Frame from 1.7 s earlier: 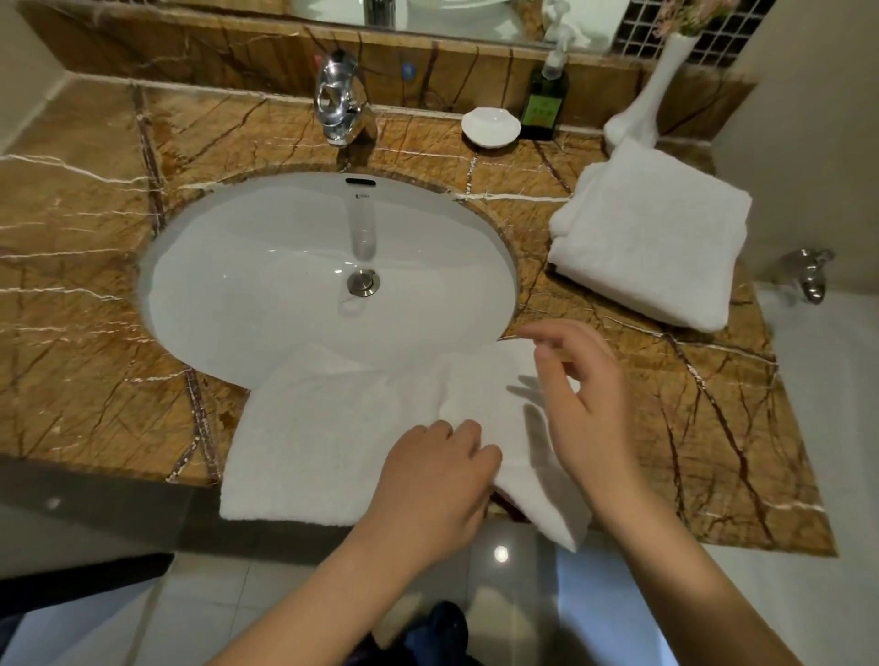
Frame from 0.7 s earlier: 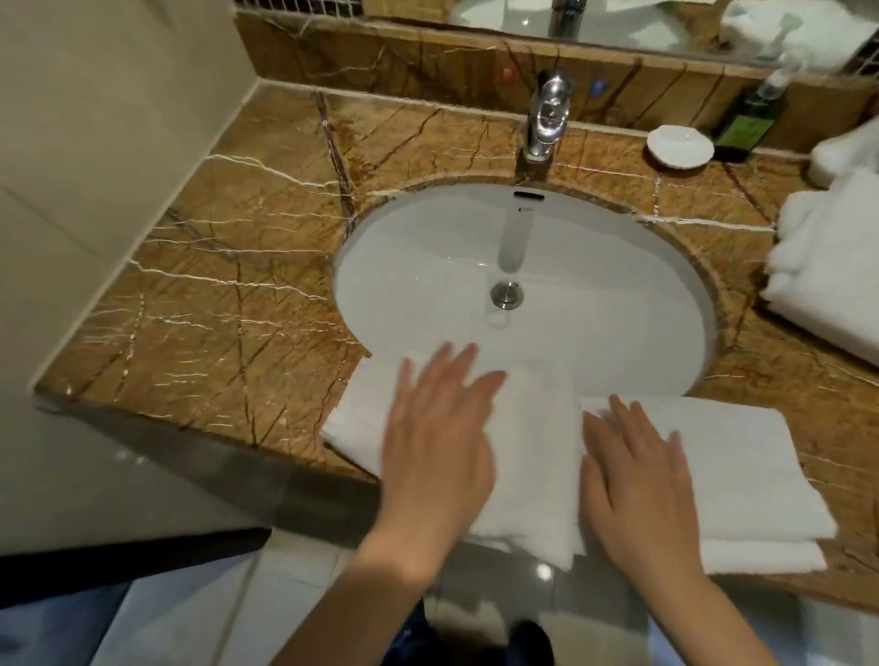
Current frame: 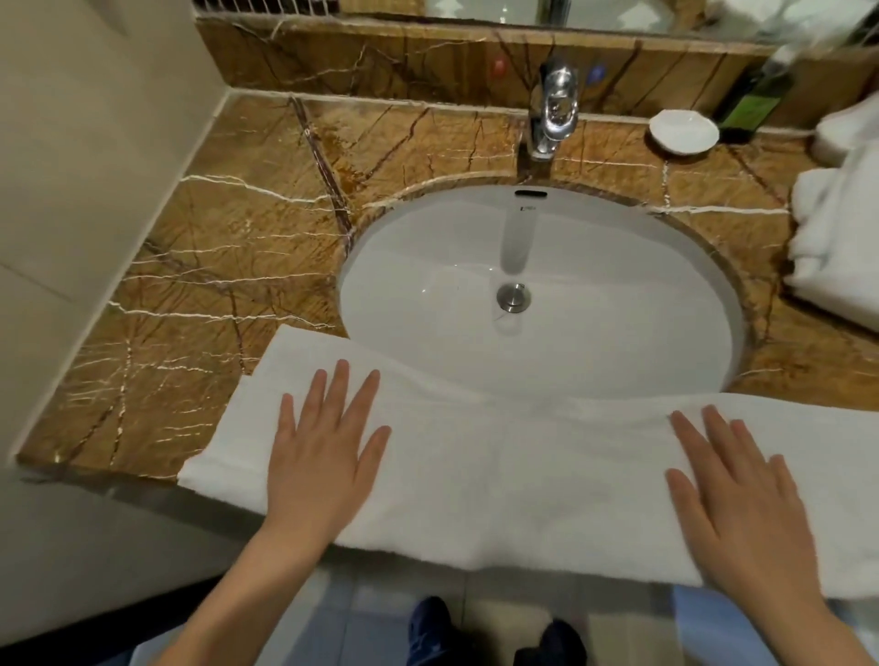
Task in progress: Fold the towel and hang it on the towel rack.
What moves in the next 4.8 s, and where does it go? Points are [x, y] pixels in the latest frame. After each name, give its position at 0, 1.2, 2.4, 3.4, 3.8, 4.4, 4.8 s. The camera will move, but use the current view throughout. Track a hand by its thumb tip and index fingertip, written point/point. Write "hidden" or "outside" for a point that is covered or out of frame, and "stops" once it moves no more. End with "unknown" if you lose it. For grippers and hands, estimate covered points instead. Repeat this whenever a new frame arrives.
white hand towel: [536, 474] [540, 479] [653, 490] [666, 488] [698, 504] [706, 495] [687, 493]
left hand: [381, 422]/[369, 370] [805, 554]/[808, 534] [854, 471]/[836, 440] [864, 479]/[865, 442] outside outside outside
right hand: [679, 468]/[679, 417] [800, 434]/[751, 405] [868, 441]/[834, 431] outside outside/[835, 430] [869, 459]/[812, 404] outside

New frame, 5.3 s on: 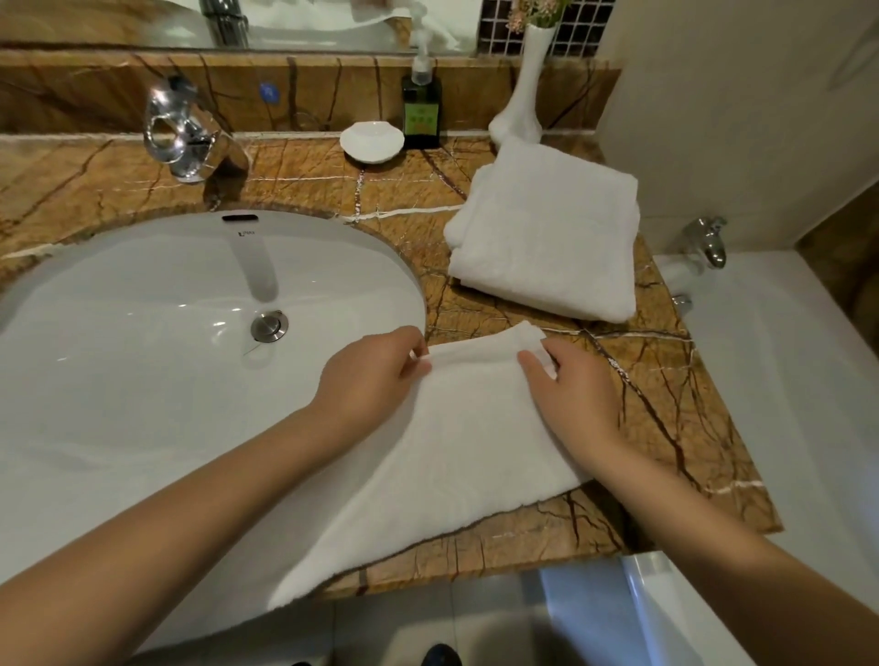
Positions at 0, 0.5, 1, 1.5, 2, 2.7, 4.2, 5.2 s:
white hand towel: [275, 508] [272, 500] [274, 505] [273, 508] [323, 515] [303, 527] [338, 526] [343, 516]
left hand: [425, 353]/[424, 352] [426, 338]/[415, 347] [426, 344]/[394, 363] [501, 485]/[496, 426] [424, 500]/[419, 431] [341, 531]/[340, 461] [287, 513]/[279, 485] [271, 422]/[254, 428]
right hand: [528, 348]/[536, 371] [544, 341]/[548, 358] [542, 335]/[557, 343] [522, 432]/[521, 374] [595, 443]/[588, 393] [441, 356]/[444, 368] [432, 454]/[428, 433] [464, 391]/[483, 402]

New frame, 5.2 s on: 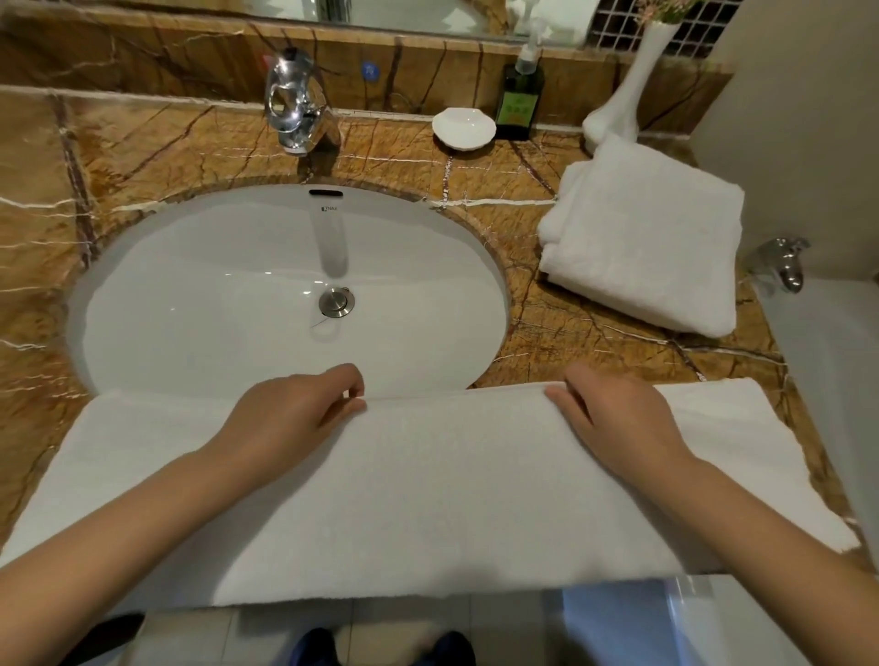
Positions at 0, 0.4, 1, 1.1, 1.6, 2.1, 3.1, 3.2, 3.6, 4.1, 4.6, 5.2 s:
white hand towel: [426, 494] [423, 493] [428, 491] [431, 494] [427, 493] [412, 497] [397, 501] [396, 499] [388, 498] [333, 496] [311, 505] [298, 510]
left hand: [364, 395]/[348, 398] [353, 405]/[319, 421] [352, 417]/[300, 427] [353, 416]/[300, 426] [351, 414]/[295, 427] [298, 431]/[278, 417] [162, 476]/[126, 447] [131, 465]/[94, 426] [103, 424]/[94, 417] [53, 418]/[45, 404] [38, 491]/[44, 452] outside
right hand: [549, 387]/[568, 401] [594, 391]/[615, 397] [706, 373]/[716, 385] [708, 377]/[715, 387] [742, 372]/[748, 390] [430, 401]/[418, 395] [317, 422]/[339, 431] [317, 421]/[338, 431] [308, 426]/[331, 431] [39, 435]/[65, 434] [105, 393]/[109, 403] [74, 393]/[104, 397]

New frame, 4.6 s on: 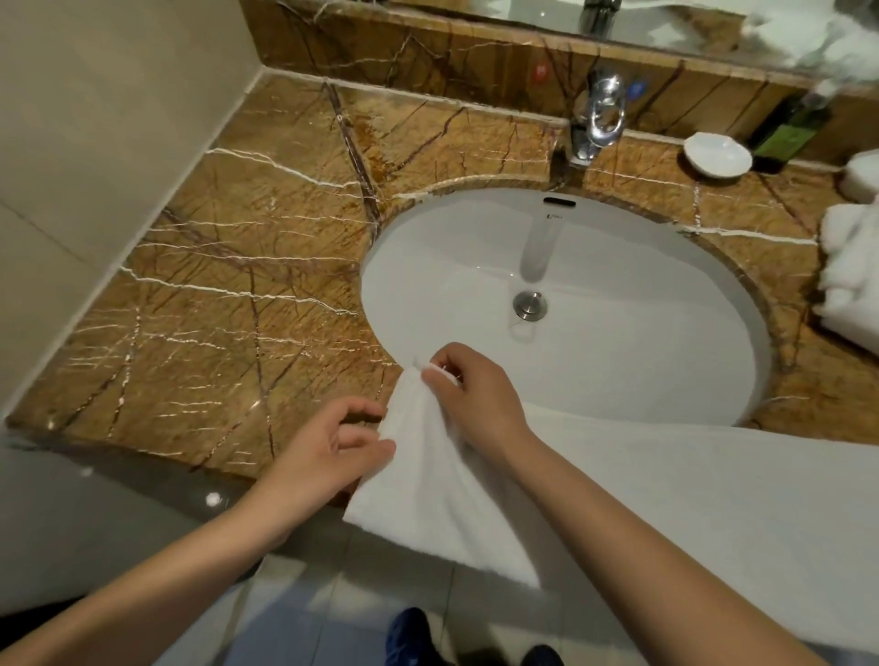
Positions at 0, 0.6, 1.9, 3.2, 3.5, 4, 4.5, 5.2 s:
white hand towel: [673, 515] [653, 516] [652, 514] [664, 507] [662, 509] [669, 512] [654, 501] [648, 500]
left hand: [391, 446]/[387, 411] [352, 505]/[352, 482] [491, 455]/[496, 401] [685, 506]/[678, 451] [679, 501]/[669, 449] [563, 460]/[550, 416] [464, 445]/[453, 394] [429, 442]/[434, 391]
right hand: [427, 367]/[432, 377] [400, 362]/[420, 370] [571, 418]/[603, 423] [759, 421]/[758, 422] outside outside outside outside

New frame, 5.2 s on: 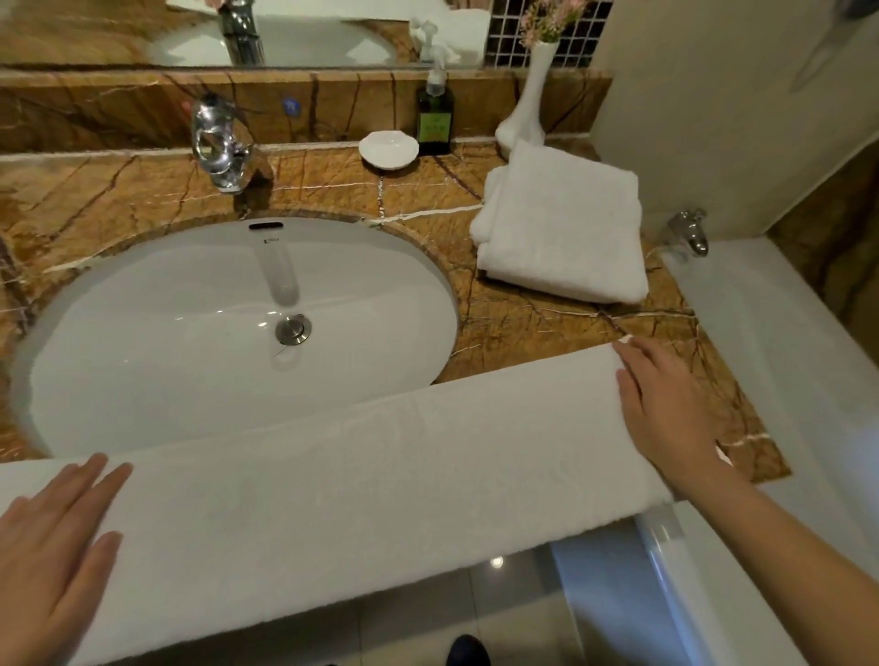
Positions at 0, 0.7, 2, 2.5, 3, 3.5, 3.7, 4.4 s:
white hand towel: [350, 494] [338, 502] [334, 504] [326, 508] [335, 503] [349, 501] [345, 503] [335, 510]
left hand: [109, 530]/[123, 469] [98, 493]/[68, 474] outside [124, 552]/[135, 488] [310, 481]/[304, 440] [311, 484]/[300, 448] [311, 483]/[299, 452] [295, 580]/[301, 588]
right hand: [627, 370]/[623, 347] [354, 419]/[349, 404] [348, 438]/[363, 394] [383, 461]/[390, 411] [384, 457]/[397, 400] [432, 443]/[445, 395] [429, 444]/[445, 401] [289, 444]/[313, 436]

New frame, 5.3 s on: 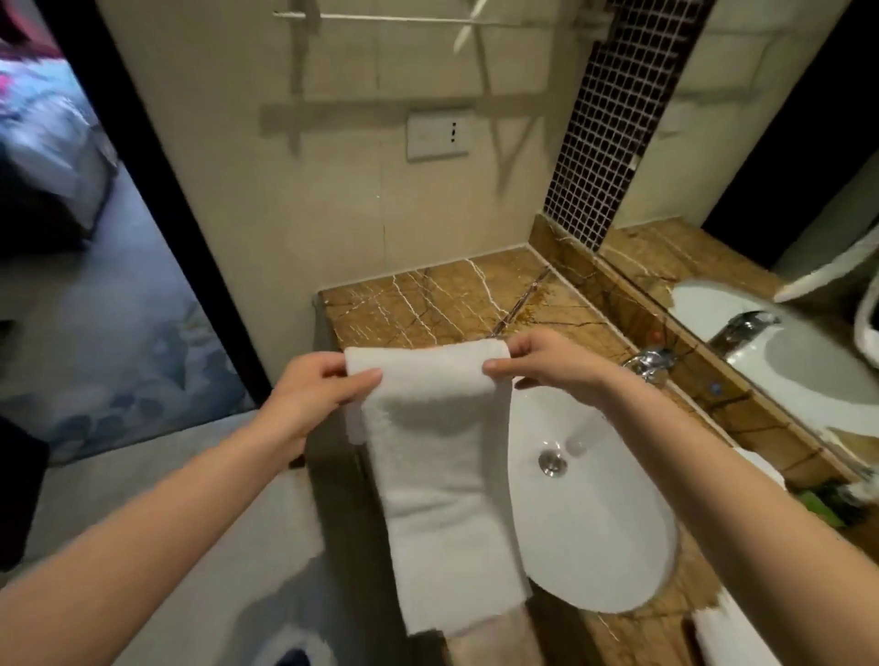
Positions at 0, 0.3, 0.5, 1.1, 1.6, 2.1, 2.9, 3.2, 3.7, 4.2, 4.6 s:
white hand towel: [439, 474] [385, 299] [354, 223] [289, 49] outside outside outside outside [377, 20] [378, 68] [373, 96]
left hand: [382, 370]/[381, 363] [326, 243]/[325, 178] [277, 113]/[263, 96] outside outside outside outside outside outside outside outside
right hand: [481, 370]/[495, 379] [461, 241]/[476, 243] [431, 120]/[459, 133] outside outside outside outside outside outside outside [423, 4]/[438, 15]

